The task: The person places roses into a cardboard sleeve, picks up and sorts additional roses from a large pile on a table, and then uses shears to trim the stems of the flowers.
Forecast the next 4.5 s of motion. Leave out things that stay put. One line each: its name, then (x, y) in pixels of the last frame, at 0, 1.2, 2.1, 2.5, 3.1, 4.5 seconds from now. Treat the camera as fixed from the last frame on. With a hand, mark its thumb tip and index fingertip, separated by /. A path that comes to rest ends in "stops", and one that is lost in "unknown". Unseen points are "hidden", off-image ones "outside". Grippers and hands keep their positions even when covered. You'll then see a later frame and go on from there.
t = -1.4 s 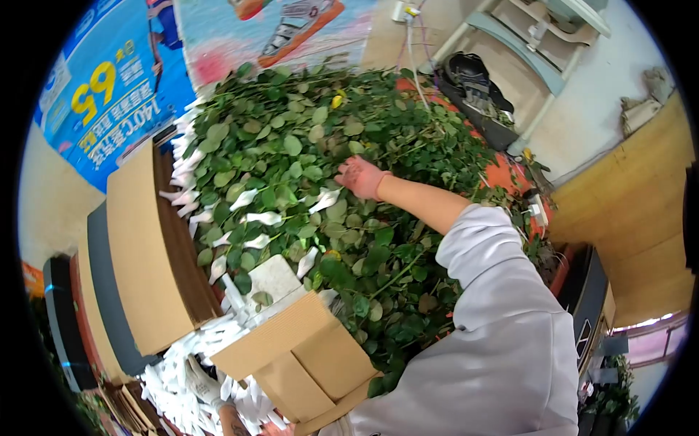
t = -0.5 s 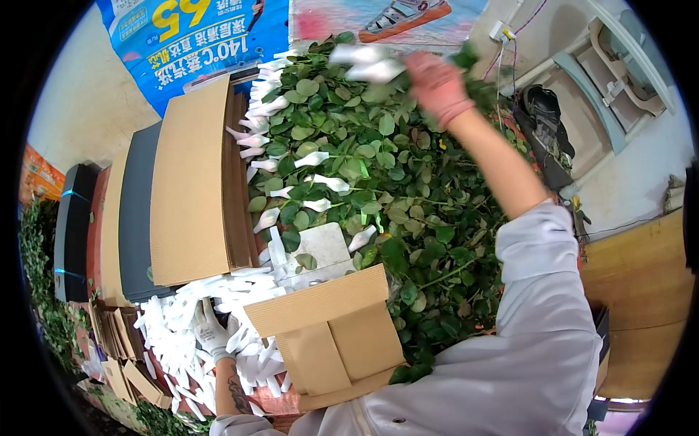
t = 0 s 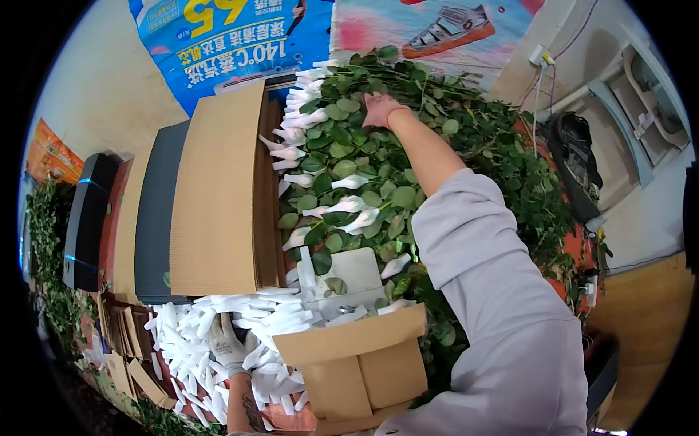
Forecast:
handful of pink roses with netted buds: hidden (394, 151) (425, 91) (444, 76) (385, 203) hidden
right hand: (365, 116)/(366, 93) (397, 168)/(390, 141) (433, 96)/(417, 67) (468, 68)/(451, 44) (359, 126)/(359, 105) (377, 184)/(367, 172)

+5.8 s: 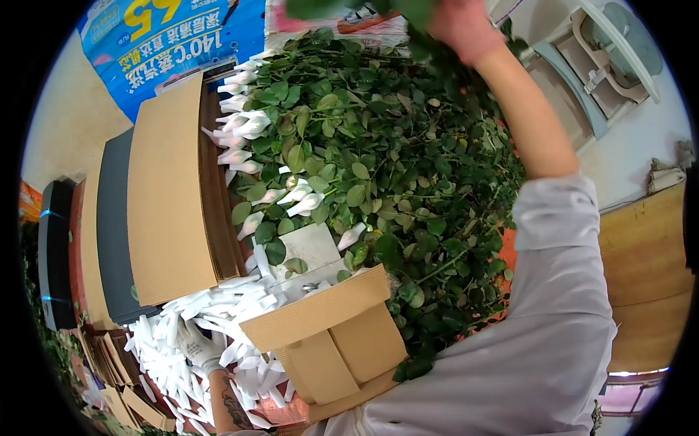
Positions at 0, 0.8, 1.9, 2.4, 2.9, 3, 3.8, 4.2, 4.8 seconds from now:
bunch of roses with netted buds: hidden hidden hidden hidden (416, 195) (413, 185) (580, 145) (600, 140) (616, 134)
handful of pink roses with netted buds: (421, 16) (362, 168) (396, 28) (335, 188) (335, 188) (335, 188) hidden hidden hidden
green plastic ribbon: hidden hidden (352, 108) (307, 94) stops
left hand: (212, 327)/(189, 318) (209, 327)/(187, 317) (211, 327)/(186, 315) (209, 326)/(183, 313) (208, 323)/(185, 313) (208, 327)/(185, 313) (352, 198)/(332, 154) (291, 133)/(304, 103) (422, 192)/(414, 185)
right hand: outside (361, 175)/(346, 146) (431, 33)/(403, 9) (374, 193)/(355, 175) (423, 195)/(415, 192) (420, 182)/(409, 177) (580, 140)/(581, 128) (611, 136)/(613, 129) (615, 135)/(618, 133)

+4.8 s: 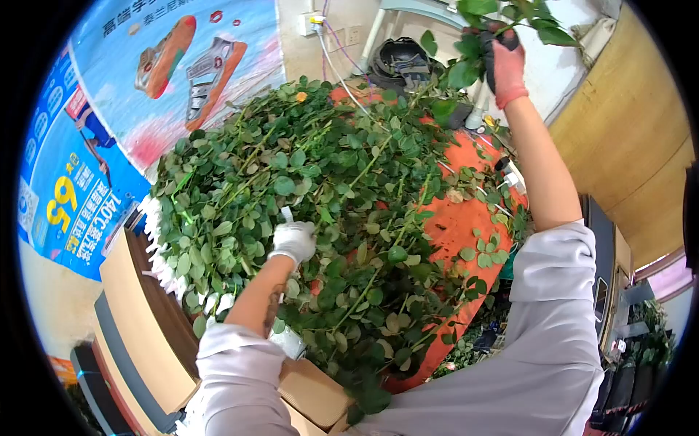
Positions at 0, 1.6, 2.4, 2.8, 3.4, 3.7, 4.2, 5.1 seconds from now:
bunch of roses with netted buds: (486, 33) (411, 68) (347, 78) (323, 92) (291, 126) (223, 245) (356, 49) (329, 118)
left hand: (314, 238)/(306, 234) (202, 276)/(176, 247) (221, 317)/(216, 307) (234, 328)/(231, 320) (197, 284)/(201, 270) (185, 273)/(192, 271) (239, 324)/(231, 313) (232, 316)/(226, 301)
right hand: (484, 35)/(488, 29) outside (368, 89)/(359, 56) (353, 111)/(343, 74) (327, 132)/(305, 106) (236, 235)/(220, 218) outside (334, 121)/(335, 97)

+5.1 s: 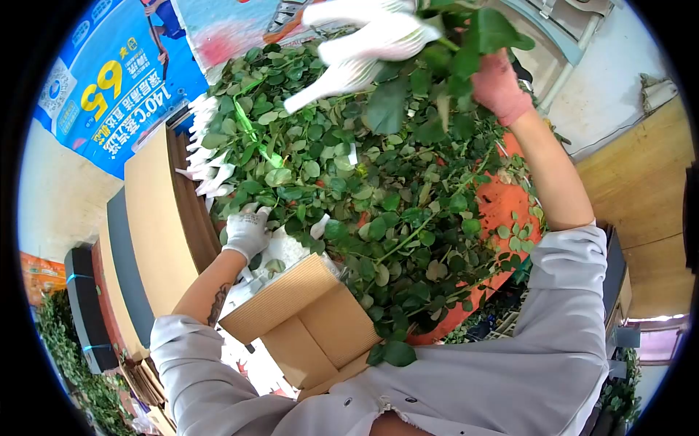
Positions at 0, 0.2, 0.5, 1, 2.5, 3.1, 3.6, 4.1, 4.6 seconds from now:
bunch of roses with netted buds: (448, 60) (368, 84) (291, 178) outside (549, 42) (538, 41) (530, 39) (538, 52) (543, 52)
green plastic ribbon: (251, 131) (251, 131) (251, 131) (251, 131) (277, 172) (286, 160) (224, 144) (259, 186) (255, 178)
left hand: (268, 228)/(266, 212) (262, 230)/(263, 225) (242, 181)/(262, 176) (234, 169)/(219, 140) (219, 143)/(226, 142) (275, 206)/(272, 195) (218, 173)/(217, 165) (285, 223)/(273, 215) (243, 177)/(240, 182)
right hand: (453, 63)/(458, 45) (397, 91)/(396, 73) (322, 175)/(307, 152) outside (541, 54)/(543, 36) (531, 58)/(526, 39) (525, 55)/(521, 37) (527, 62)/(525, 42) (530, 65)/(530, 47)

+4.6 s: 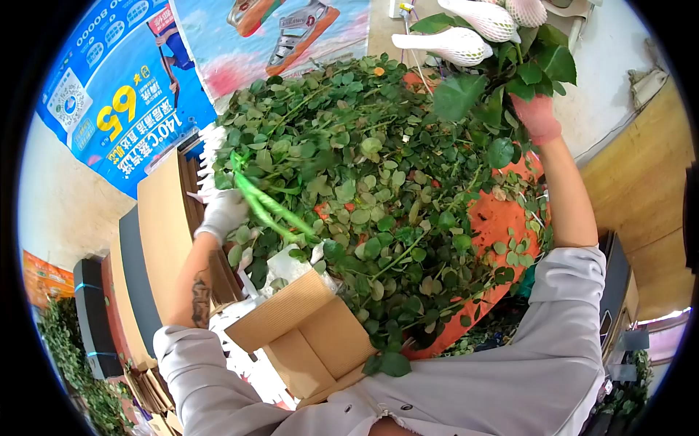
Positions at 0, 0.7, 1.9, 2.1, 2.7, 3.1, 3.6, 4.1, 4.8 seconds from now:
bunch of roses with netted buds: (513, 68) (533, 76) (291, 231) (305, 201) (361, 346) (378, 311) (397, 309) (389, 303) (387, 290)
green plastic ribbon: (260, 202) (209, 261) (173, 262) (170, 265) (221, 273) (243, 251) stops
brown corrugated cardboard sleeve: (306, 334) (306, 334) (306, 334) (306, 334) (306, 334) (303, 345) (305, 341) (305, 349) (305, 349)
red-handled shears: hidden hidden hidden hidden hidden (548, 356) (548, 356) (538, 339) (591, 256)
left hand: (250, 201)/(247, 206) (238, 275)/(239, 272) (256, 281)/(264, 256) (242, 331)/(241, 287) (256, 424)/(224, 403) (322, 374)/(304, 341) (319, 368)/(305, 335) stops
right hand: (502, 83)/(501, 65) (529, 87)/(525, 66) (295, 239)/(266, 222) (280, 268)/(257, 262) (345, 355)/(321, 338) (342, 352)/(328, 330) (531, 349)/(533, 344) (537, 338)/(544, 334) (589, 276)/(580, 257)

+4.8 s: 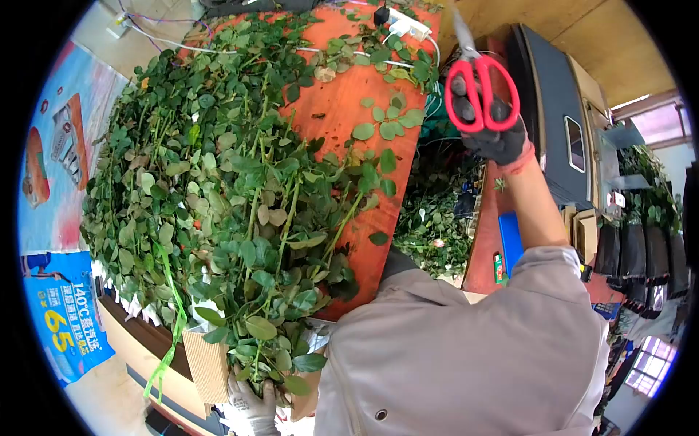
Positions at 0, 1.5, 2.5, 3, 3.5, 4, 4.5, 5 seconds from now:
bunch of roses with netted buds: (273, 272) (267, 280) (271, 266) (271, 262) (269, 257) (268, 267) stops
red-handled shears: (476, 76) (265, 125) (250, 111) (255, 126) (259, 83) (269, 96) (317, 130) (317, 136)
right hand: (496, 109)/(460, 87) (276, 123)/(288, 134) (263, 109)/(269, 119) (268, 131)/(276, 133) (268, 90)/(285, 90) (268, 106)/(272, 116) (325, 140)/(329, 152) (318, 141)/(326, 150)

